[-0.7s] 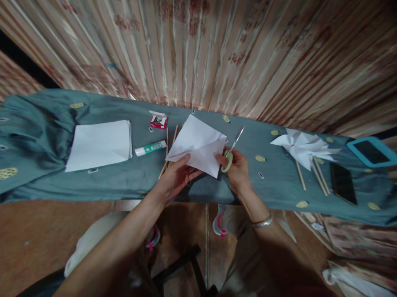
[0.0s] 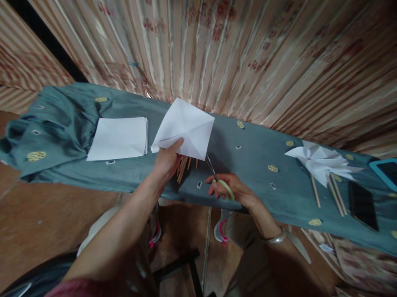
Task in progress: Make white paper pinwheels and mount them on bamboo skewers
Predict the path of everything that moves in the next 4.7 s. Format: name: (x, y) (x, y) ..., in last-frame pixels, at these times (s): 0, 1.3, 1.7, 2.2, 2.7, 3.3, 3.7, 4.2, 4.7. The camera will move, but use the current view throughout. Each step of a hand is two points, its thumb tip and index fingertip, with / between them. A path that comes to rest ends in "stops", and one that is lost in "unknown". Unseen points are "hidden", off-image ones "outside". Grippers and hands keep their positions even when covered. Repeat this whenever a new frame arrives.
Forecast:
creased white paper square: (185, 131) (194, 137) (194, 137) (194, 136) (193, 136) (192, 135) (192, 136) (192, 136) (197, 140)
left hand: (184, 139)/(181, 132) (194, 144)/(190, 133) (192, 144)/(189, 135) (192, 145)/(190, 134) (190, 144)/(189, 134) (190, 145)/(189, 135) (190, 144)/(189, 136) (198, 149)/(193, 136) (203, 155)/(197, 140)

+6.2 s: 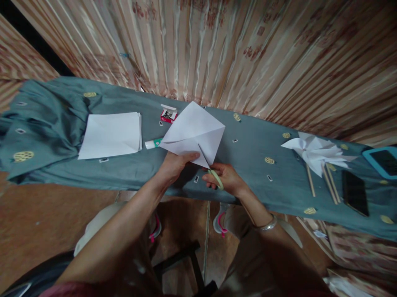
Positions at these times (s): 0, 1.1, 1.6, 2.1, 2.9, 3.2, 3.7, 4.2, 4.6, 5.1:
creased white paper square: (194, 137) (196, 139) (195, 138) (191, 135) (211, 153) (209, 151) (206, 145) (189, 133) (178, 122) (183, 123)
scissors with pale green handles: (210, 167) (210, 168) (210, 168) (209, 169) (246, 144) (244, 147) (236, 145) (223, 160) (205, 177) (203, 174)
left hand: (200, 153)/(195, 140) (201, 156)/(196, 148) (201, 155)/(196, 147) (197, 151)/(192, 137) (208, 171)/(205, 158) (202, 160)/(200, 157) (213, 158)/(211, 150) (197, 146)/(186, 131) (187, 138)/(174, 123) (191, 141)/(178, 126)
right hand: (199, 179)/(202, 175) (198, 177)/(203, 176) (197, 177)/(204, 177) (200, 179)/(201, 174) (229, 151)/(232, 146) (227, 155)/(232, 149) (221, 150)/(224, 144) (212, 163)/(209, 159) (196, 189)/(195, 180) (192, 183)/(191, 180)

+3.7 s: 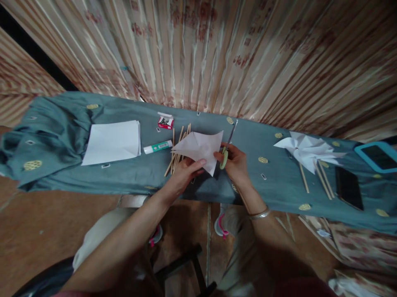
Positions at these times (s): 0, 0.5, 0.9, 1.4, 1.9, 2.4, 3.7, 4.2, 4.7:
creased white paper square: (200, 148) (184, 137) (173, 128) (178, 129) stops
scissors with pale green handles: (228, 147) (216, 161) (201, 178) (198, 175) stops
left hand: (206, 159)/(205, 153) (191, 149)/(182, 136) (181, 142)/(170, 130) (185, 145)/(173, 132) (187, 146)/(176, 134) (186, 147)/(176, 134) (184, 146)/(178, 140) (183, 149)/(178, 137) (183, 149)/(180, 143)
right hand: (213, 153)/(217, 147) (205, 164)/(204, 161) (192, 190)/(192, 182) (188, 184)/(188, 182) stops

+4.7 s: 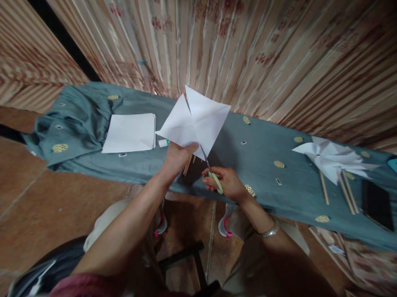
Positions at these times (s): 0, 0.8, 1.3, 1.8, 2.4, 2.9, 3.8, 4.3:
creased white paper square: (194, 124) (200, 128) (202, 130) (202, 130) (203, 133) (204, 134) (203, 133) (194, 127)
scissors with pale green handles: (210, 170) (212, 168) (213, 167) (213, 167) (213, 167) (213, 168) (213, 167) (233, 169)
left hand: (199, 144)/(196, 138) (204, 148)/(200, 143) (204, 151)/(202, 148) (204, 151)/(202, 146) (206, 153)/(203, 146) (207, 155)/(203, 149) (207, 154)/(204, 149) (198, 146)/(194, 139)
right hand: (200, 181)/(202, 177) (201, 178)/(203, 174) (201, 179)/(203, 175) (201, 177)/(205, 176) (202, 175)/(206, 178) (202, 175)/(206, 178) (202, 175)/(208, 178) (225, 177)/(219, 171)

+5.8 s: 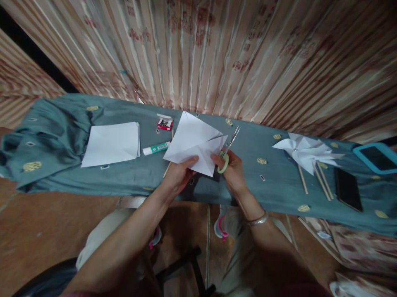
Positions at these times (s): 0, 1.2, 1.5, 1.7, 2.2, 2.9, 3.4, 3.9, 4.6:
creased white paper square: (196, 145) (185, 132) (185, 133) (184, 132) (183, 131) (183, 131) (182, 130) (182, 129) (188, 136)
scissors with pale green handles: (228, 150) (205, 171) stops
left hand: (200, 157)/(195, 148) (186, 144)/(183, 135) (186, 144)/(183, 135) (185, 143)/(183, 135) (186, 143)/(182, 137) (184, 143)/(182, 136) (187, 144)/(183, 135) (189, 146)/(185, 138) (197, 151)/(190, 147)
right hand: (211, 155)/(216, 153) (197, 178)/(197, 180) (197, 177)/(197, 179) (196, 178)/(197, 179) (196, 178)/(197, 179) (194, 180)/(196, 179) (194, 179)/(196, 179) (193, 178)/(197, 179) (193, 175)/(198, 177)

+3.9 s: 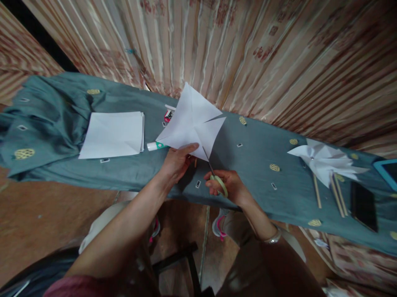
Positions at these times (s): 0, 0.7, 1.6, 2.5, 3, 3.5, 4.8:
creased white paper square: (194, 125) (199, 133) (200, 132) (203, 136) stops
left hand: (200, 145)/(196, 136) (209, 153)/(201, 146) (208, 154)/(202, 149) (211, 158)/(204, 152) (210, 158)/(203, 151) (212, 159)/(204, 152) (213, 159)/(204, 155)

